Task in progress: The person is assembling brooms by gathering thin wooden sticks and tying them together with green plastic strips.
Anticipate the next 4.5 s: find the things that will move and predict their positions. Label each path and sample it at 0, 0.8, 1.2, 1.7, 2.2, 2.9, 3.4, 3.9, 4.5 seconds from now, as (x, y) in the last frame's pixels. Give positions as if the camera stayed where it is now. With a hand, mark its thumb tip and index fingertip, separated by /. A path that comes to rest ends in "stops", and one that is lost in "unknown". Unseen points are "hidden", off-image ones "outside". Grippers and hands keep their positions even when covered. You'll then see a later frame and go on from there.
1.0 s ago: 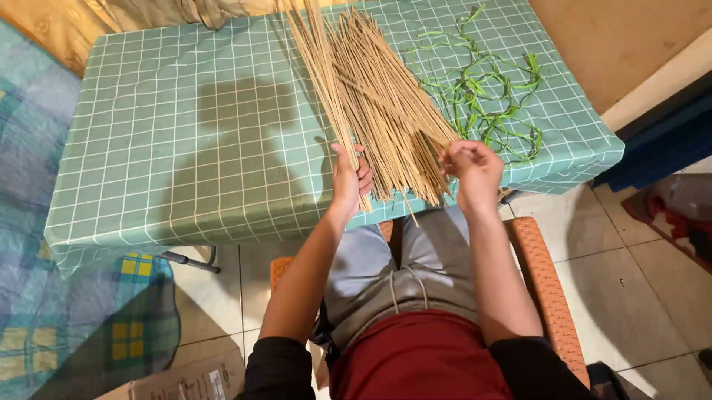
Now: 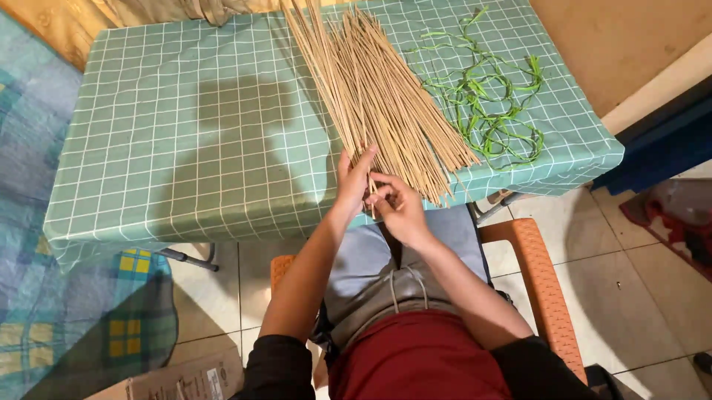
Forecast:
bundle of thin wooden sticks: (336, 98) (322, 102) (335, 101) (339, 102) (331, 102) (332, 103) (334, 101) (341, 101) (332, 103)
left hand: (371, 147)/(342, 154) (365, 148)/(361, 146) (354, 138)/(363, 148) (347, 140)/(365, 149) (361, 142)/(361, 149) (367, 146)/(365, 147) (354, 141)/(361, 153) stops
right hand: (373, 198)/(371, 174) (365, 224)/(367, 184) (392, 192)/(389, 177) (431, 167)/(425, 152) (393, 184)/(399, 155) (393, 175)/(395, 172) (444, 170)/(438, 151) (382, 189)/(379, 184) (367, 201)/(366, 191)

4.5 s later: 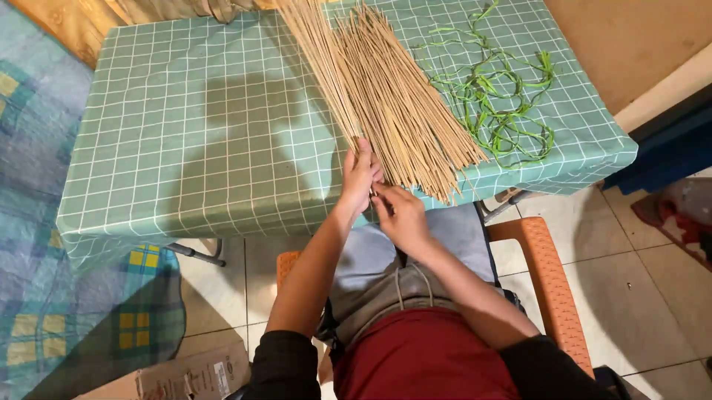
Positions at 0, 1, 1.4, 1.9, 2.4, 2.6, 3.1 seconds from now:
left hand: (363, 137)/(372, 149) (346, 137)/(370, 152) (348, 137)/(369, 152) (348, 138)/(370, 151) (348, 138)/(371, 151) (348, 139)/(371, 151) (356, 136)/(376, 151)
right hand: (374, 197)/(373, 186) (414, 182)/(421, 168) (439, 162)/(448, 144) (460, 160)/(467, 145) (459, 163)/(458, 154) (460, 160)/(453, 158) (410, 189)/(405, 187)

